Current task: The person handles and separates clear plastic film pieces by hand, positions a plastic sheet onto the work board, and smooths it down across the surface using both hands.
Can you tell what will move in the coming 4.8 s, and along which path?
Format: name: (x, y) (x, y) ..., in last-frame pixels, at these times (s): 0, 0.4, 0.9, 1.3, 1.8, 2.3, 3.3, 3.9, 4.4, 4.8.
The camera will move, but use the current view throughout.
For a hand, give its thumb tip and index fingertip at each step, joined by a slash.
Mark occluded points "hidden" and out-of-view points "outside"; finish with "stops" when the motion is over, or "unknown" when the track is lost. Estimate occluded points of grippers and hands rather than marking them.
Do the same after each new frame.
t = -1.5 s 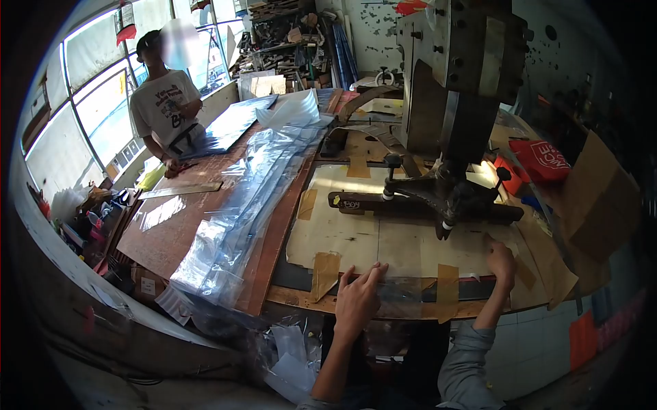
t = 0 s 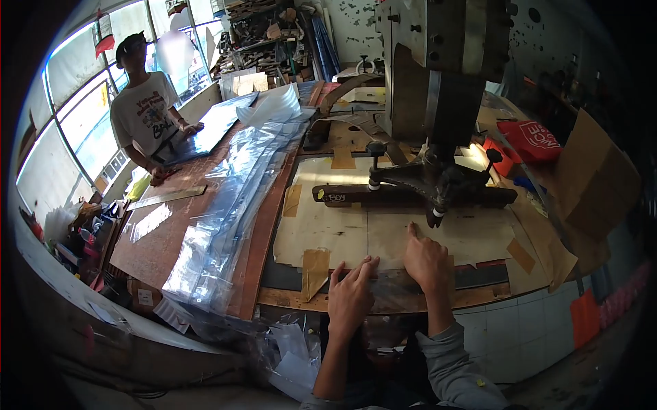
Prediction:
left hand: (363, 287)/(375, 260) (363, 286)/(374, 260) (364, 292)/(375, 259) (365, 291)/(376, 259) (365, 291)/(376, 260) (381, 297)/(376, 275) (385, 306)/(378, 296) (391, 309)/(390, 300) stops
right hand: (412, 248)/(416, 224) (419, 285)/(422, 263) (370, 375)/(371, 368) (369, 371)/(370, 365) (369, 370)/(369, 364) (369, 368)/(366, 359) (377, 371)/(373, 361) (373, 367)/(374, 364) stops

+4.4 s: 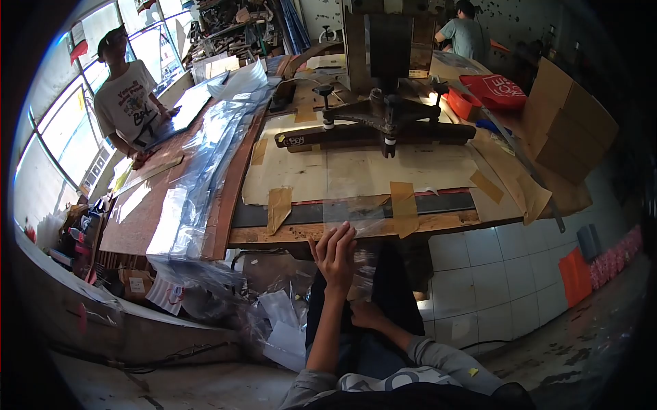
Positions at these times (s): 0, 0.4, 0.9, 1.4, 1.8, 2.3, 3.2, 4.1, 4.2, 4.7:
clear plastic film strip: (355, 225) (356, 227) (355, 226) (354, 226) (354, 226) (354, 226) (349, 224) (348, 245) (347, 256) (346, 260)
left hand: (353, 239)/(352, 229) (353, 239)/(352, 231) (352, 239)/(352, 232) (353, 238)/(353, 232) (352, 239)/(352, 233) (351, 240)/(348, 232) (334, 240)/(330, 234) (322, 262)/(320, 254) (324, 276)/(320, 270) (326, 286)/(324, 279)
right hand: (353, 317)/(355, 313) (354, 317)/(355, 313) (353, 316)/(354, 312) (353, 316)/(355, 313) (353, 315)/(354, 311) (352, 316)/(352, 307) (354, 314)/(344, 300) (368, 325)/(365, 319) (449, 288)/(437, 286) (543, 178)/(548, 177)

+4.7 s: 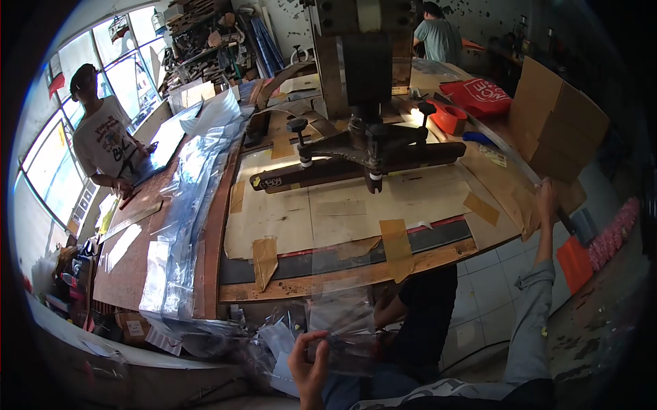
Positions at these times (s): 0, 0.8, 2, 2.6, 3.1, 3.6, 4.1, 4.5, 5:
clear plastic film strip: (342, 313) (347, 336) (363, 289) (383, 339) (394, 364) (395, 313) (383, 252) (384, 229) (385, 229)
long metal ruler: (514, 157) (210, 253) (127, 136) hidden hidden hidden hidden hidden hidden
left hand: (325, 341)/(322, 335) (333, 353)/(331, 346) (351, 351)/(345, 345) (375, 405)/(374, 399) (386, 354)/(387, 350) (391, 301)/(392, 300) (380, 240)/(382, 243) (385, 222)/(386, 222) (388, 227)/(385, 223)
right hand: (538, 186)/(542, 183) (331, 276)/(345, 269) (349, 235)/(347, 211) (363, 279)/(363, 274) (392, 340)/(391, 330) (395, 309)/(396, 287) (383, 258)/(380, 232) (389, 232)/(387, 209) (384, 235)/(386, 213)

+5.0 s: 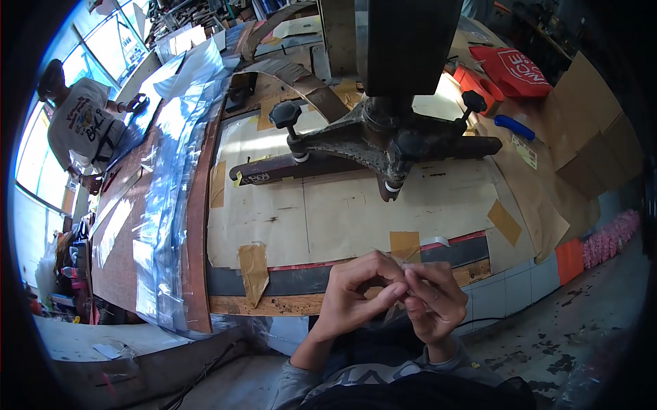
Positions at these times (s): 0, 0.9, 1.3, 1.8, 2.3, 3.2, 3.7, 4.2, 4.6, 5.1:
clear plastic film strip: (400, 292) (415, 301) (409, 322) (404, 332) (406, 315) (410, 302) (420, 295) (447, 271) (471, 301) (447, 317)
left hand: (404, 290)/(401, 281) (401, 301)/(396, 304) (402, 317)/(392, 321) (394, 313)/(385, 314) (395, 290)/(382, 293) (432, 270)/(413, 269) (433, 260)/(413, 263) (406, 311)/(411, 290) (405, 334)/(403, 331) (340, 365)/(329, 348)
right hand: (398, 298)/(405, 272) (436, 296)/(440, 297) (412, 331)/(423, 332) (416, 319)/(414, 316) (414, 323)/(423, 331) (415, 306)/(419, 303) (421, 305)/(426, 302) (484, 180)/(489, 175) (559, 160)/(560, 157) (579, 171)/(579, 171)

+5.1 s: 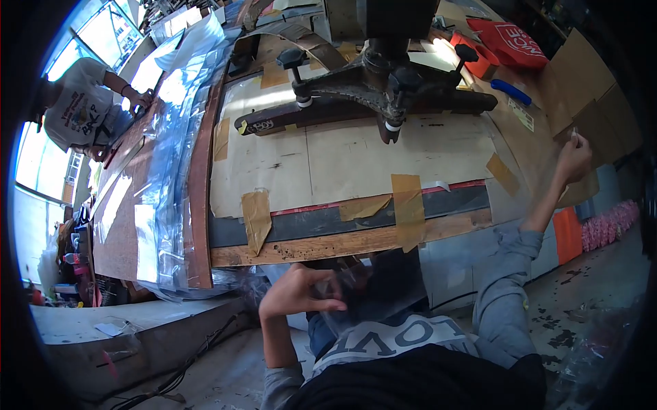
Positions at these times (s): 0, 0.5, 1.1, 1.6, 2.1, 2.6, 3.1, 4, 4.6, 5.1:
clear plastic film strip: (452, 261) (416, 217) (372, 218) (366, 218) (363, 218) (382, 214) (393, 216) (442, 216) (408, 210) (394, 210)
left hand: (344, 311)/(333, 294) (291, 240)/(281, 233) (301, 221)/(305, 186) (294, 220)/(288, 197) (200, 208)/(176, 195) unknown
right hand: (575, 132)/(575, 133) (564, 123)/(572, 117) (418, 187)/(419, 173) (436, 180)/(438, 171) (356, 221)/(355, 184) (416, 210)/(415, 200) (563, 187)/(568, 190) (494, 143)/(498, 144) (447, 182)/(432, 169) (434, 189)/(427, 177)

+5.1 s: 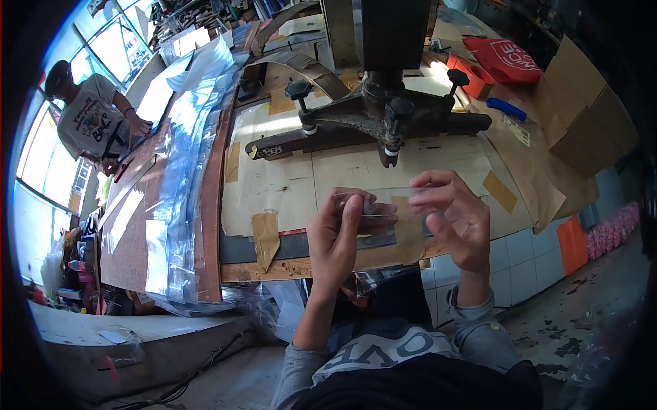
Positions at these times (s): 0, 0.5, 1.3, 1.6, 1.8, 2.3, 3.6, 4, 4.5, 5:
clear plastic film strip: (390, 228) (383, 232) (340, 222) (340, 223) (342, 221) (341, 215) (337, 213) stops
left hand: (355, 198)/(369, 197) (353, 218)/(345, 197) (336, 224)/(327, 196) (334, 212)/(321, 181) (332, 206)/(320, 178) (329, 198)/(318, 172) (328, 227)/(318, 209) (324, 220)/(314, 206) (323, 218)/(317, 199) (322, 217)/(317, 199)
right hand: (426, 207)/(418, 197) (426, 187)/(421, 181) (348, 229)/(357, 196) (352, 210)/(356, 181) (351, 205)/(354, 177) (347, 196)/(351, 170) (352, 214)/(353, 199) (353, 193)/(347, 176) stops

